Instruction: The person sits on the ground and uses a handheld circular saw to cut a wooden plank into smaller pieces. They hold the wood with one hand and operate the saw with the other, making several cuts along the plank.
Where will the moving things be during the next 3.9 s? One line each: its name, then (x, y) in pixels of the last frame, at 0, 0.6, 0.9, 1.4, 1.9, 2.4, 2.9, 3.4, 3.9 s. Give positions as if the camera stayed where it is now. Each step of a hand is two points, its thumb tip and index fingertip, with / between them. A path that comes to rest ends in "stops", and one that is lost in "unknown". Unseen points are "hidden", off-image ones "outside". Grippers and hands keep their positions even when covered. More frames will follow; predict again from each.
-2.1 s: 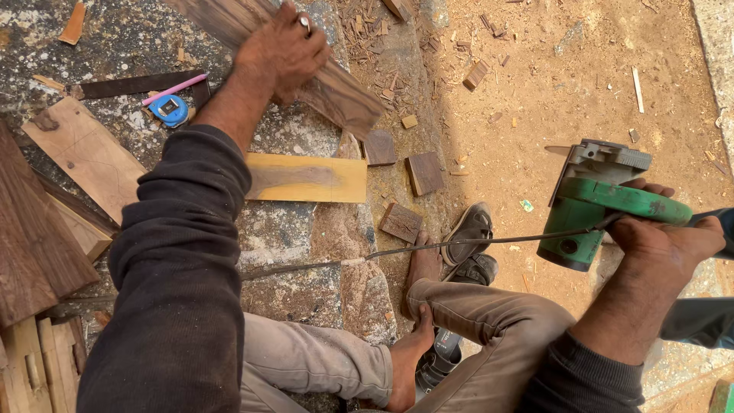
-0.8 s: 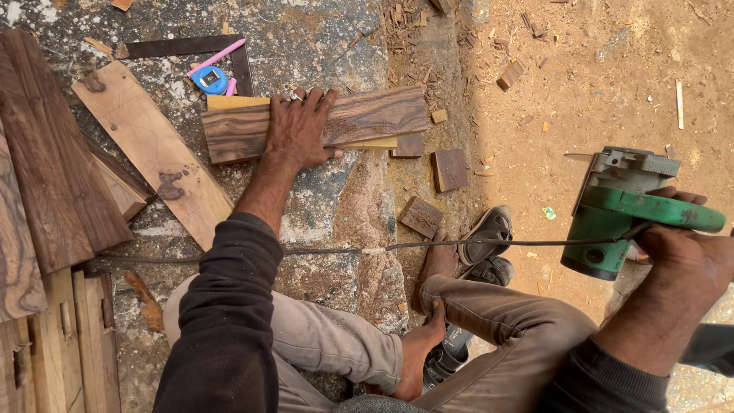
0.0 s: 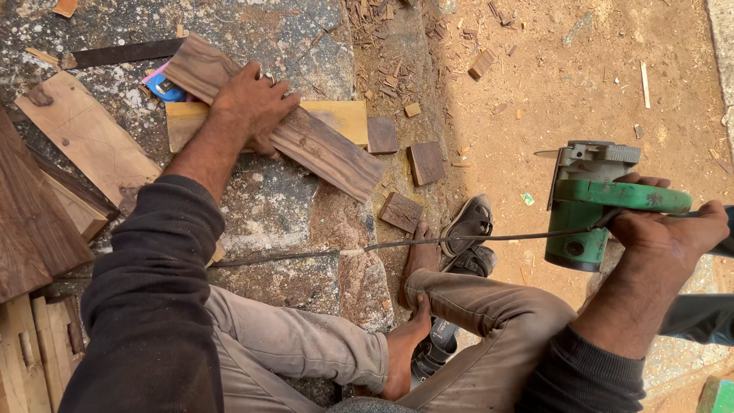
green circular saw: (596, 201) (534, 161) (448, 171) (434, 175) (434, 175) (427, 165) (437, 155) (435, 148) (431, 135)
dark striped wooden plank: (273, 117) (288, 130) (283, 132) (297, 127) (302, 119) (299, 119) (308, 120) (310, 123) (304, 129)
left hand: (272, 161)/(293, 95) (305, 165)/(296, 100) (304, 166)/(295, 102) (311, 161)/(302, 95) (316, 156)/(311, 89) (316, 155)/(306, 91) (316, 157)/(312, 92) (313, 156)/(315, 96) (312, 163)/(308, 100)
right hand: (721, 213)/(663, 191) (627, 132)/(564, 154) (512, 142)/(470, 165) (485, 151)/(459, 175) (485, 146)/(461, 170) (478, 136)/(457, 161) (490, 134)/(468, 158) (487, 125)/(467, 151) (478, 115)/(462, 137)

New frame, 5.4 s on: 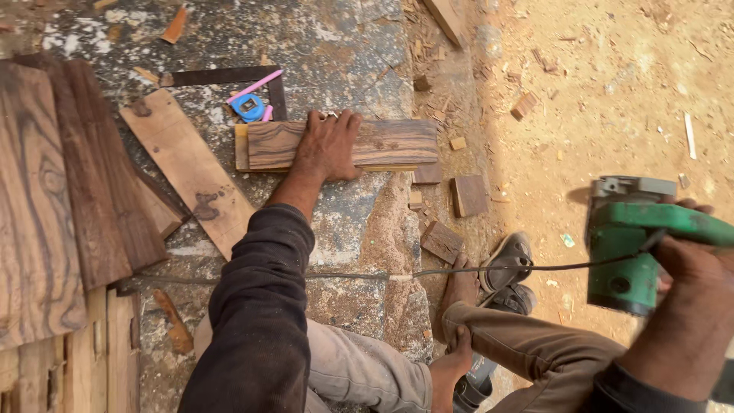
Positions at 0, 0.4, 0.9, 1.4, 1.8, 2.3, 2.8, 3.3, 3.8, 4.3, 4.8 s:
green circular saw: (637, 235) (616, 213) (607, 202) (600, 206) (603, 208) (598, 211) (603, 221) (600, 210) (600, 214) (601, 211) (596, 209)
dark striped wooden plank: (342, 143) (354, 158) (368, 171) stops
pale knotted plank with dark underside: (189, 174) (189, 174) (189, 174) (176, 172) (147, 140) (246, 165) (280, 165) (315, 189) (324, 189) (331, 185) (311, 183)
left hand: (356, 178)/(352, 116) (358, 184)/(349, 119) (357, 180)/(333, 112) (204, 145)/(114, 123) (176, 124)/(73, 96) (168, 167)/(179, 109) (215, 197)/(238, 140) (265, 163)/(286, 156) (314, 143)/(329, 162) (301, 144)/(331, 138) (258, 166)/(280, 144)
right hand: (731, 223)/(668, 201) (670, 215)/(624, 197) (666, 217)/(622, 200) (665, 223)/(624, 205) (673, 221)/(630, 204) (690, 225)/(649, 205) (694, 231)/(653, 209) (698, 227)/(657, 205) (695, 226)/(653, 206) (695, 226)/(655, 206) (703, 227)/(657, 206)

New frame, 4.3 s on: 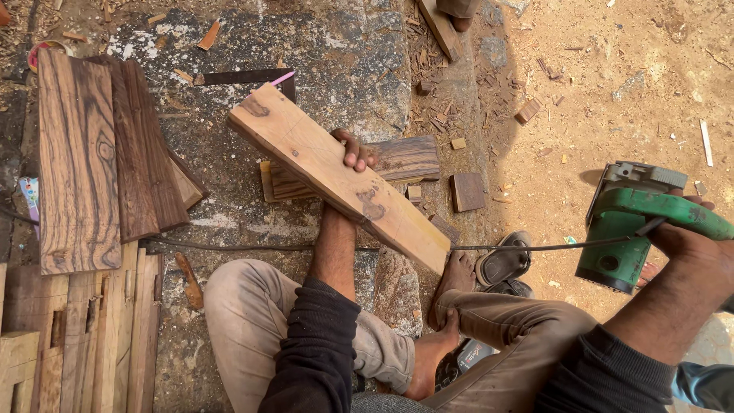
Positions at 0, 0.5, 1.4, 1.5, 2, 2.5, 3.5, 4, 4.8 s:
green circular saw: (634, 220) (627, 219) (626, 219) (628, 219) (622, 215) (624, 211) (591, 164) (609, 169) (498, 183)
pale knotted plank with dark underside: (338, 178) (325, 179) (320, 177) (322, 176) (332, 169) (345, 162) (379, 159) (363, 168) (331, 172)
left hand: (317, 144)/(342, 138) (283, 164)/(301, 145) (298, 174)/(300, 158) (298, 177)/(296, 157) (313, 177)/(312, 167) (330, 174)/(318, 184) (375, 188)/(375, 127) (385, 194)/(420, 176) (351, 202)/(334, 148)
right hand: outside/(697, 215) outside/(700, 216) outside/(693, 212) outside/(695, 213) outside/(694, 203) outside/(692, 197) (709, 135)/(632, 153) outside/(654, 160) (561, 149)/(519, 175)

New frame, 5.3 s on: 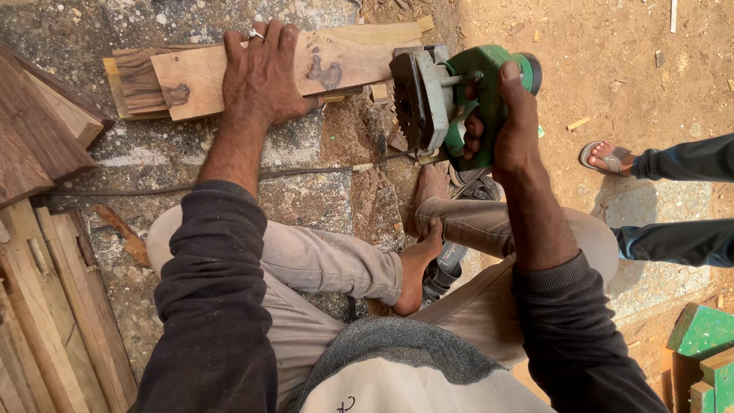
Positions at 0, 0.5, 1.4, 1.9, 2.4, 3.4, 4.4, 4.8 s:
green circular saw: (456, 103) (458, 104) (453, 72) (455, 50) (577, 112) (463, 252) (465, 208) (475, 211)
pale knotted plank with dark underside: (292, 69) (292, 68) (292, 85) (289, 86) (285, 74) (293, 77) stops
left hand: (319, 108)/(285, 32) (318, 113)/(287, 34) (313, 115)/(289, 40) (311, 125)/(294, 46) (325, 130)/(270, 63) (446, 146)/(404, 88) (438, 176)/(381, 138) (431, 169)/(380, 143)
right hand: (512, 68)/(470, 98) (509, 73)/(472, 105) (496, 48)/(460, 84) outside/(474, 27) (690, 95)/(643, 81) (473, 225)/(464, 236) (497, 275)/(503, 203) (495, 280)/(525, 208)

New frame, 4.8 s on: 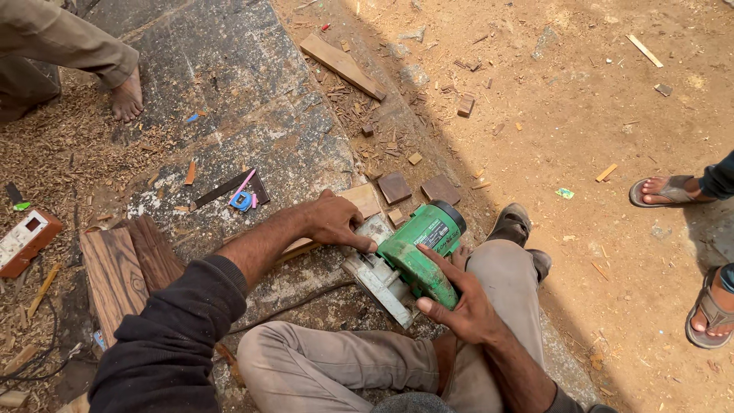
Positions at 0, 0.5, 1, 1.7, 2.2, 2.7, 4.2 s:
green circular saw: (408, 262) (407, 279) (393, 276) (406, 247) (405, 258) (404, 288) (372, 300)
pale knotted plank with dark underside: (321, 224) (321, 224) (321, 224) (306, 225) (244, 368) outside outside
left hand: (371, 244)/(344, 240) (345, 244)/(359, 225) (303, 266)/(323, 251) (301, 258)/(282, 213) (251, 411)/(230, 368) outside/(254, 393) (266, 372)/(273, 354)
right hand: (422, 306)/(425, 246) (479, 287)/(451, 256) (465, 262)/(444, 268) (464, 256)/(452, 258) (476, 272)/(459, 270) (479, 305)/(465, 311) (438, 313)/(433, 323)

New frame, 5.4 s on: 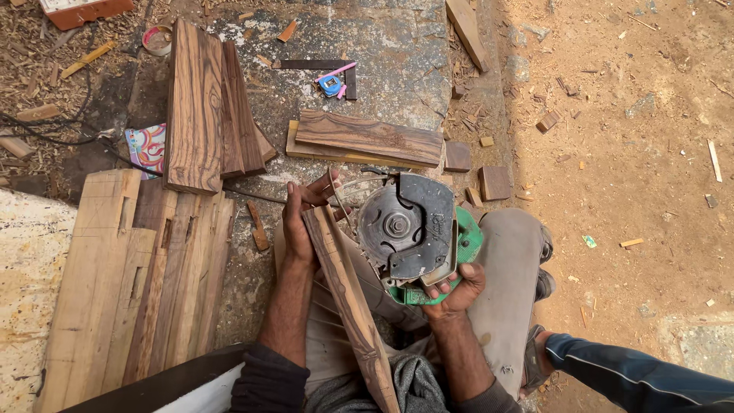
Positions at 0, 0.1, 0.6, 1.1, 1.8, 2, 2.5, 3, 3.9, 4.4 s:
green circular saw: (411, 235) (405, 231) (405, 173) (470, 136) (468, 129) (454, 132) (432, 134) (430, 131) (427, 134) (417, 134)
dark striped wooden plank: (369, 137) (369, 137) (369, 137) (369, 137) (371, 150) (376, 157) (360, 160) stops
pale knotted plank with dark underside: (350, 307) (348, 303) (361, 234) (389, 227) (401, 191) (401, 191) (400, 227) (395, 242) (362, 207) (379, 168)
yellow wooden plank: (350, 155) (350, 155) (350, 155) (350, 155) (310, 121) (308, 145) (303, 160) stops
left hand: (289, 188)/(323, 196) (284, 183)/(319, 190) (324, 152)/(347, 156) (385, 177)/(374, 191) (386, 162)/(390, 135) (392, 177)/(391, 134) (378, 179)/(358, 171) (366, 186)/(357, 184) (343, 190)/(361, 180) (347, 155)/(369, 162)
right hand: (467, 265)/(460, 270) (460, 259)/(452, 262) (457, 197)/(451, 196) (513, 173)/(504, 175) (510, 166)/(501, 164) (497, 165)/(489, 163) (477, 164)/(472, 163) (474, 160)/(468, 160) (471, 157)/(463, 156) (458, 151)/(448, 147)

